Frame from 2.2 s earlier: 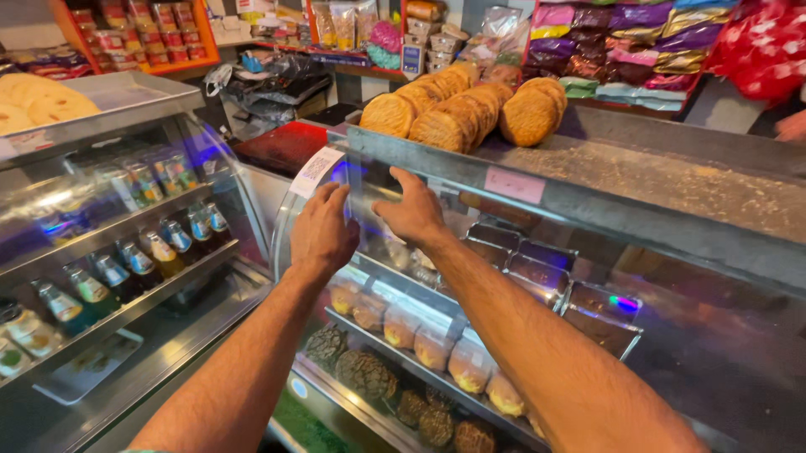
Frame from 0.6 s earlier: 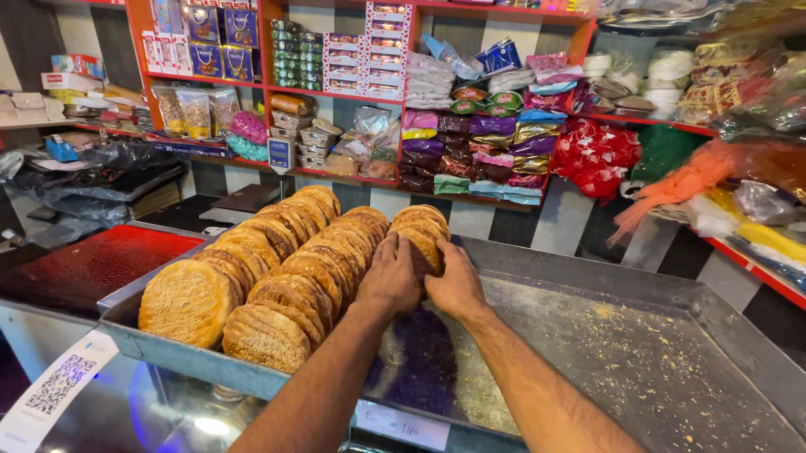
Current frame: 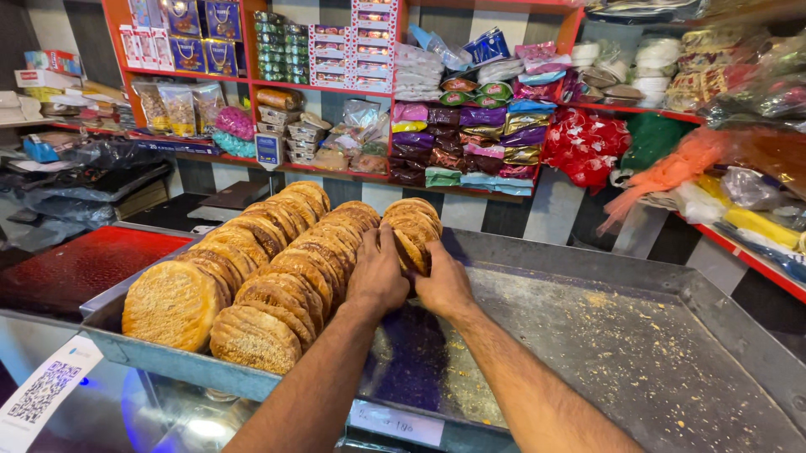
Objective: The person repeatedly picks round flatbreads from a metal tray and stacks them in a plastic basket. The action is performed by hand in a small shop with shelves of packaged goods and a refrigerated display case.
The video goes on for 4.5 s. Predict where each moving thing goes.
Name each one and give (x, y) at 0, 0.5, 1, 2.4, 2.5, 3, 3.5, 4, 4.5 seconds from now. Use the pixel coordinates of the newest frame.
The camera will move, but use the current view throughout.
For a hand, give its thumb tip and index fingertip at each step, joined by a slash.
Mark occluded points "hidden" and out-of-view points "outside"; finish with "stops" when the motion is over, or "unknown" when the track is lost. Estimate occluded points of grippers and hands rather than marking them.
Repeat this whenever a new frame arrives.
small stack of round sesame flatbreads: (409, 247) (427, 258) (424, 260) (404, 314) (397, 322) (299, 418) outside outside outside
left hand: (407, 275)/(384, 226) (414, 260)/(396, 229) (410, 258)/(394, 226) (390, 321)/(372, 312) (381, 330)/(359, 298) (270, 440)/(235, 375) outside unknown
right hand: (405, 273)/(419, 249) (437, 244)/(443, 236) (431, 260)/(443, 238) (404, 319)/(424, 275) (399, 330)/(418, 282) (302, 431)/(331, 360) outside unknown

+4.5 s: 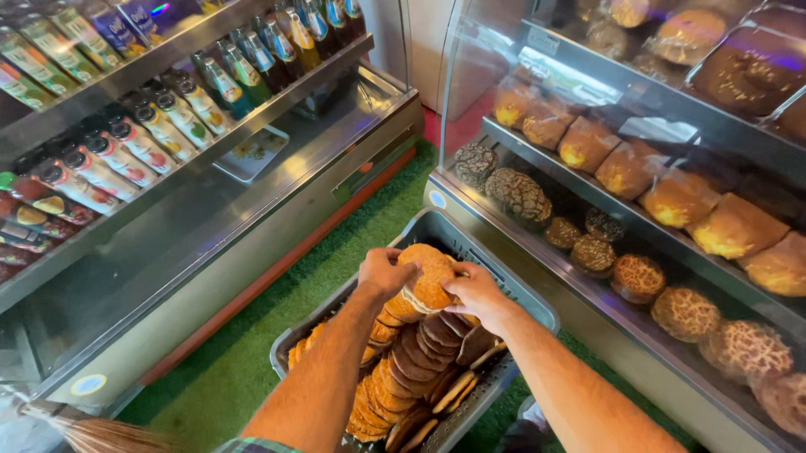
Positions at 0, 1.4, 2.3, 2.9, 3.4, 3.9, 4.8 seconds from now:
small stack of round sesame flatbreads: (426, 276) (420, 283) stops
left hand: (416, 266)/(408, 256) (421, 291)/(411, 276) (400, 307)/(412, 290) (403, 330)/(399, 286) (411, 321)/(403, 278) (413, 315)/(407, 283) (415, 275)/(412, 234)
right hand: (441, 282)/(450, 268) (443, 282)/(453, 274) (432, 311)/(427, 309) (416, 319)/(425, 301) (432, 302)/(434, 269) (436, 312)/(429, 278) (456, 272)/(446, 233)

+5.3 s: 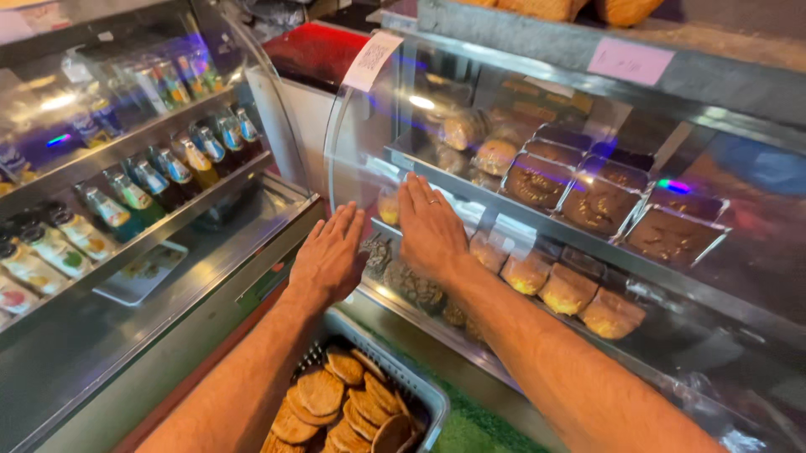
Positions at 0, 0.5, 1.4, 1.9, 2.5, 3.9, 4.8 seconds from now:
small stack of round sesame flatbreads: (626, 10) (626, 10) (626, 10) outside outside (639, 2) (660, 4)
left hand: (365, 258)/(361, 214) (508, 98)/(510, 56) outside (642, 5)/outside (642, 0)/outside outside outside
right hand: (410, 235)/(403, 187) (580, 81)/(587, 16) (662, 15)/outside outside outside outside outside

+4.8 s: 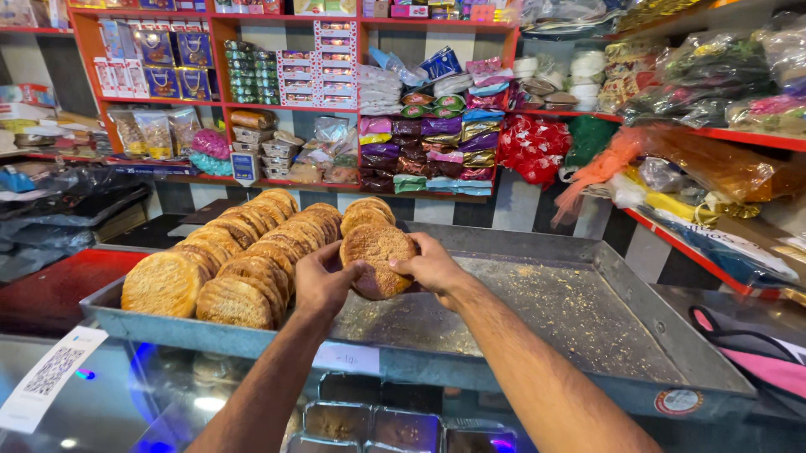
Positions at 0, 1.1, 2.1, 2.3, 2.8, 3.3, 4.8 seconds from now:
small stack of round sesame flatbreads: (378, 260) outside hidden hidden hidden hidden hidden
left hand: (372, 264)/(354, 241) outside unknown
right hand: (382, 265)/(396, 238) outside unknown

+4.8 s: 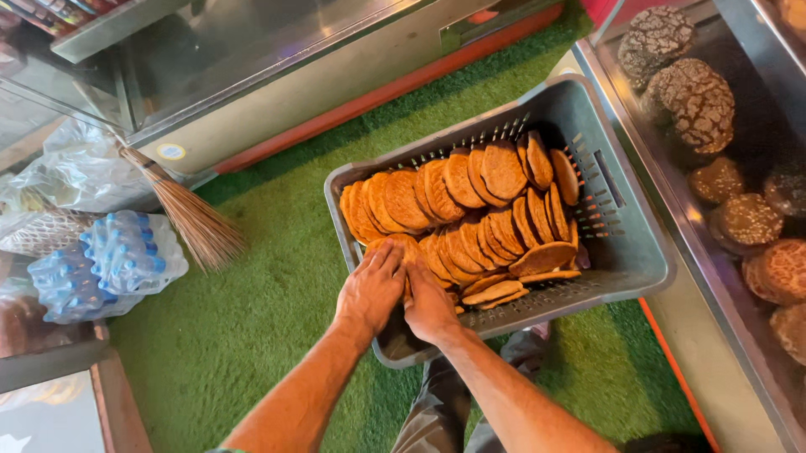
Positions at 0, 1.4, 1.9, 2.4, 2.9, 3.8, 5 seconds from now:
small stack of round sesame flatbreads: (401, 258) (419, 256) (435, 278) hidden hidden hidden hidden
left hand: (396, 279)/(406, 263) (399, 294)/(412, 254) (499, 223)/(516, 172) outside unknown
right hand: (407, 298)/(409, 263) (413, 295)/(421, 260) (533, 210)/(547, 167) outside unknown

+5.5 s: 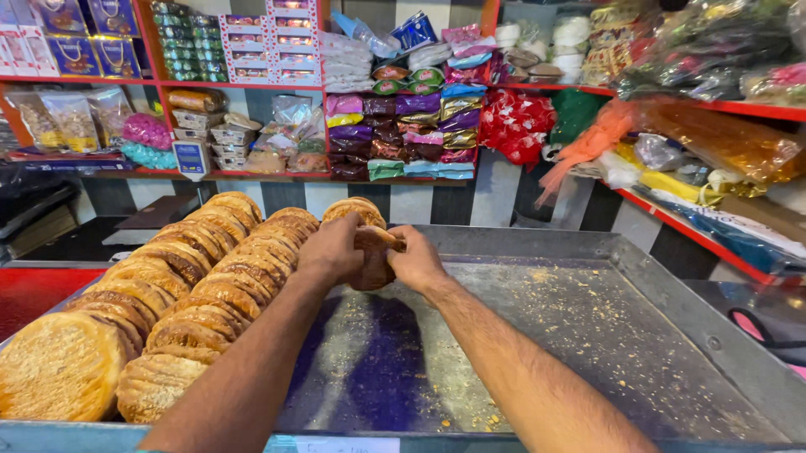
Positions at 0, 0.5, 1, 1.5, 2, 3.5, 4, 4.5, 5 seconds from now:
small stack of round sesame flatbreads: (370, 257) (426, 269) (438, 339) outside outside hidden hidden hidden hidden
left hand: (356, 252)/(358, 233) (415, 266)/(401, 228) (420, 328)/(394, 264) outside/(317, 426) outside unknown
right hand: (384, 252)/(383, 235) (434, 269)/(444, 241) (457, 346)/(461, 291) outside outside unknown

